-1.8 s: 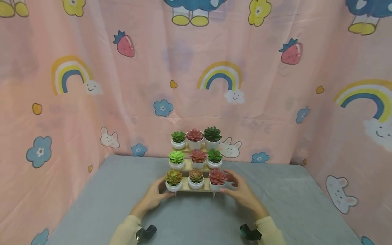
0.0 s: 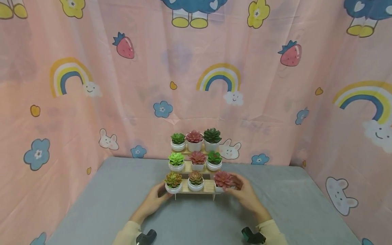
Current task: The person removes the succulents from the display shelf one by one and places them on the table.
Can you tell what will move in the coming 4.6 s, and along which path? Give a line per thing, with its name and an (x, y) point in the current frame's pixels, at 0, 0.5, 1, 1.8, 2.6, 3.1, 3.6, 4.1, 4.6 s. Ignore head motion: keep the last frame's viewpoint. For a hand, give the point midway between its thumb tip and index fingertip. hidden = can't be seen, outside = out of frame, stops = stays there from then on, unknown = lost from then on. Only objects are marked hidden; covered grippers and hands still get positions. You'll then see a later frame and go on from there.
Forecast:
red succulent in square white pot: (223, 182) (228, 178) (234, 176) (238, 180) (239, 186) stops
right hand: (230, 180) (234, 177) (241, 175) (246, 179) (245, 184) (246, 185) (247, 184) (249, 177) (246, 171)

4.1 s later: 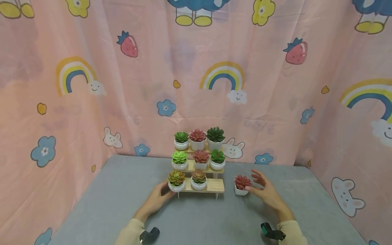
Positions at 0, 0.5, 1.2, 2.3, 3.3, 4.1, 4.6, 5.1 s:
brownish succulent in round white pot: (199, 180) (199, 180) (199, 180) (199, 180) (199, 180) (202, 182) (211, 183) (218, 183)
right hand: (253, 176) (249, 170) (230, 177) (208, 178) (205, 178) (208, 180) (216, 181) (223, 181)

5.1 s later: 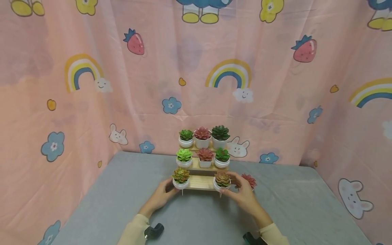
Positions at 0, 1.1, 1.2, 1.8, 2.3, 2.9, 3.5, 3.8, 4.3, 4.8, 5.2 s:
brownish succulent in round white pot: (222, 181) (246, 177) (250, 177) (262, 174) (266, 177) (266, 185) (266, 188) stops
right hand: (228, 179) (252, 175) (255, 174) (267, 173) (272, 175) (273, 184) (273, 186) (272, 186) (276, 177) (262, 174) (241, 178)

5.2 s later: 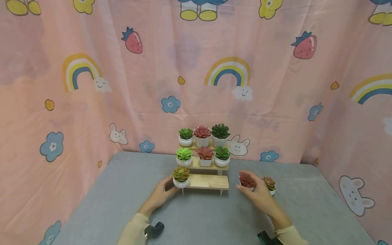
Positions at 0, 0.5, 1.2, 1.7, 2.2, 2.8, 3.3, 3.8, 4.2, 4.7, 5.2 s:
yellow-green succulent in round white pot: (181, 177) (181, 177) (181, 177) (183, 178) (193, 178) (210, 179) (226, 177) (243, 175) (258, 173) (276, 172) (288, 176)
right hand: (241, 177) (200, 179) (189, 177) (190, 179) (200, 179) (216, 180) (232, 177) (248, 174) (264, 174) (281, 173) (294, 177)

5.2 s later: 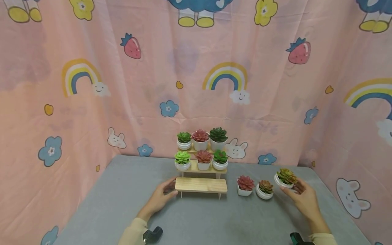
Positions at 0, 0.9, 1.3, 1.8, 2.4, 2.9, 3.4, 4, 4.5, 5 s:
yellow-green succulent in round white pot: (285, 179) (285, 189) stops
right hand: (291, 180) (291, 190) (291, 192) (291, 191) (296, 181) (289, 176) (274, 176) (252, 170) (231, 161) (225, 159)

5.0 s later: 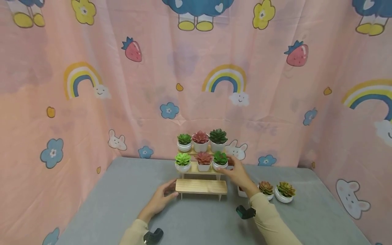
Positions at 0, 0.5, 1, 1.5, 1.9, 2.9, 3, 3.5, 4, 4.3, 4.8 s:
green succulent in round white pot: (220, 161) (223, 162) (231, 163) (245, 170) (257, 173) (294, 177) (296, 178) (304, 182) (306, 186) stops
right hand: (225, 160) (229, 161) (237, 162) (251, 167) (263, 171) (299, 177) (302, 178) (311, 181) (312, 184) stops

